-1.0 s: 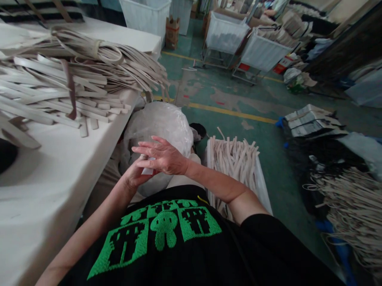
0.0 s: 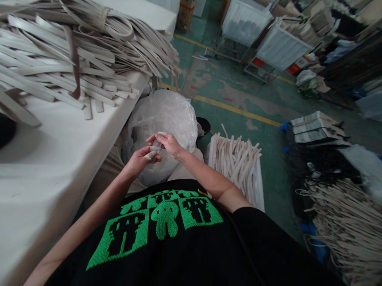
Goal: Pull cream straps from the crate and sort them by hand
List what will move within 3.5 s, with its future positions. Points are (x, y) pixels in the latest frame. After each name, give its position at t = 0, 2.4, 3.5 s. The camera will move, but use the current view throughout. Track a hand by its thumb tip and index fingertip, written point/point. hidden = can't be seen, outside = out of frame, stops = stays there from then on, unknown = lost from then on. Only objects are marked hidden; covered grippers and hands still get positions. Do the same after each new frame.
right hand: (153, 134)/(149, 140) (34, 74)/(37, 76) (14, 92)/(35, 88)

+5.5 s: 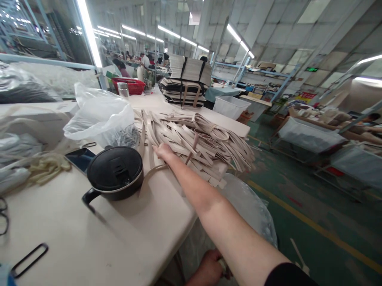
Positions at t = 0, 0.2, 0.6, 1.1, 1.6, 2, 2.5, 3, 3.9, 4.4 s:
bunch of cream straps: (152, 137) (144, 136) (144, 136) (162, 144) (193, 217) (220, 255) (236, 285) (235, 272) outside outside
right hand: (150, 147)/(154, 153) (136, 154)/(147, 152) (144, 156)/(146, 151) (163, 160)/(167, 160) (238, 283)/(236, 278) outside outside outside/(243, 267) outside outside

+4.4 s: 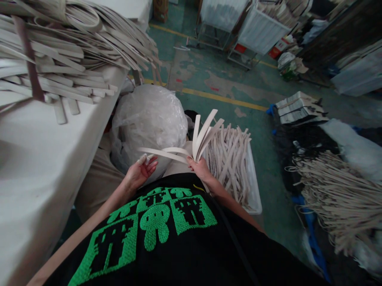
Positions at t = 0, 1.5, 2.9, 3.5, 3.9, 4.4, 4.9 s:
bunch of cream straps: (196, 153) (172, 140) (168, 145) (175, 141) (181, 141) (176, 139) (173, 139)
clear plastic sleeve: hidden hidden hidden (112, 135) (121, 137) (131, 140) (126, 138)
left hand: (146, 157)/(150, 156) (138, 151)/(140, 150) (154, 153)/(153, 153) (146, 144)/(148, 142) (142, 138)/(150, 138) (153, 145)/(164, 144) (145, 140)/(155, 138)
right hand: (185, 158)/(187, 161) (159, 152)/(162, 157) (158, 158)/(161, 162) (159, 155)/(166, 161) (162, 155)/(171, 162) (162, 153)/(169, 159) (155, 151)/(163, 156)

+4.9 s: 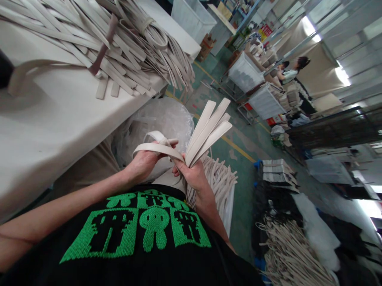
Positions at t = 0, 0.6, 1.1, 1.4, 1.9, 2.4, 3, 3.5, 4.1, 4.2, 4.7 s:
bunch of cream straps: (191, 155) (189, 152) (193, 163) (190, 159) (196, 155) (196, 154) (211, 176) (198, 159) (206, 164) (205, 164) (195, 158)
clear plastic sleeve: (155, 137) (159, 138) (153, 138) (158, 140) (157, 142) (149, 133) (142, 124) (177, 135) (168, 128) (174, 132) (187, 140)
left hand: (170, 145)/(176, 147) (175, 152)/(179, 156) (165, 143)/(170, 146) (168, 145)/(172, 151) (168, 156)/(169, 158) (176, 169)/(179, 171) (152, 131)/(154, 129) (175, 154)/(173, 155) (173, 145)/(169, 145) (177, 149)/(175, 149) (187, 158)/(184, 158)
right hand: (173, 158)/(172, 165) (171, 156)/(170, 162) (176, 165)/(174, 171) (173, 163)/(173, 168) (180, 158)/(178, 164) (176, 158)/(176, 157) (208, 179)/(203, 184) (184, 157)/(183, 165) (206, 156)/(199, 164) (198, 159)/(191, 166) (185, 155)/(180, 160)

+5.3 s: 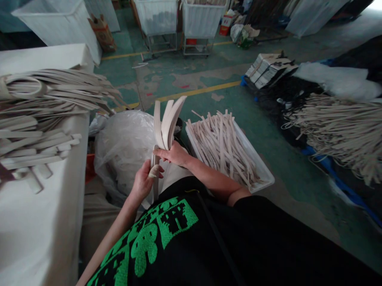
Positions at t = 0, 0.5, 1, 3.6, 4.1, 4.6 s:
bunch of cream straps: (165, 139) (206, 126) (221, 124) (222, 156) (294, 148) (229, 136)
left hand: (159, 165)/(160, 166) (169, 177)/(170, 177) (160, 188)/(161, 183) (155, 193)/(155, 193) stops
right hand: (149, 151)/(161, 157) (192, 131)/(196, 137) (217, 129)/(220, 129) (220, 154)/(222, 155) (278, 150)/(277, 151) (228, 139)/(228, 138)

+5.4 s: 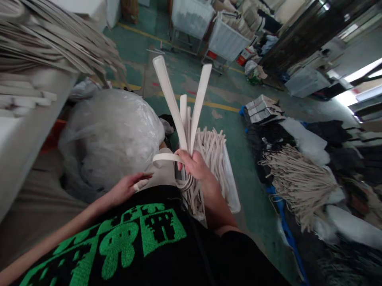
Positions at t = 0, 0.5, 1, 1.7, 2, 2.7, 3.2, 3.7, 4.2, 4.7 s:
bunch of cream straps: (188, 143) (148, 157) (134, 151) (156, 145) (157, 146) (115, 153) (109, 116) (106, 119) (106, 123) (119, 126)
clear plastic sleeve: hidden hidden hidden hidden (122, 172) (113, 174) (106, 160) (103, 149) (108, 160) (103, 151)
left hand: (146, 181)/(152, 177) (90, 150)/(107, 145) (100, 156)/(118, 153) (125, 170)/(121, 171) (124, 167)/(119, 171) (114, 177)/(113, 180) (116, 172)/(116, 174) (110, 163)/(106, 153) (117, 169)/(118, 172) (115, 166)/(114, 171)
right hand: (177, 150)/(175, 163) (139, 165)/(143, 174) (122, 156)/(128, 166) (150, 153)/(151, 160) (150, 152)/(151, 159) (102, 165)/(111, 168) (92, 128)/(97, 134) (90, 132)/(96, 138) (91, 136)/(97, 142) (104, 138)/(109, 144)

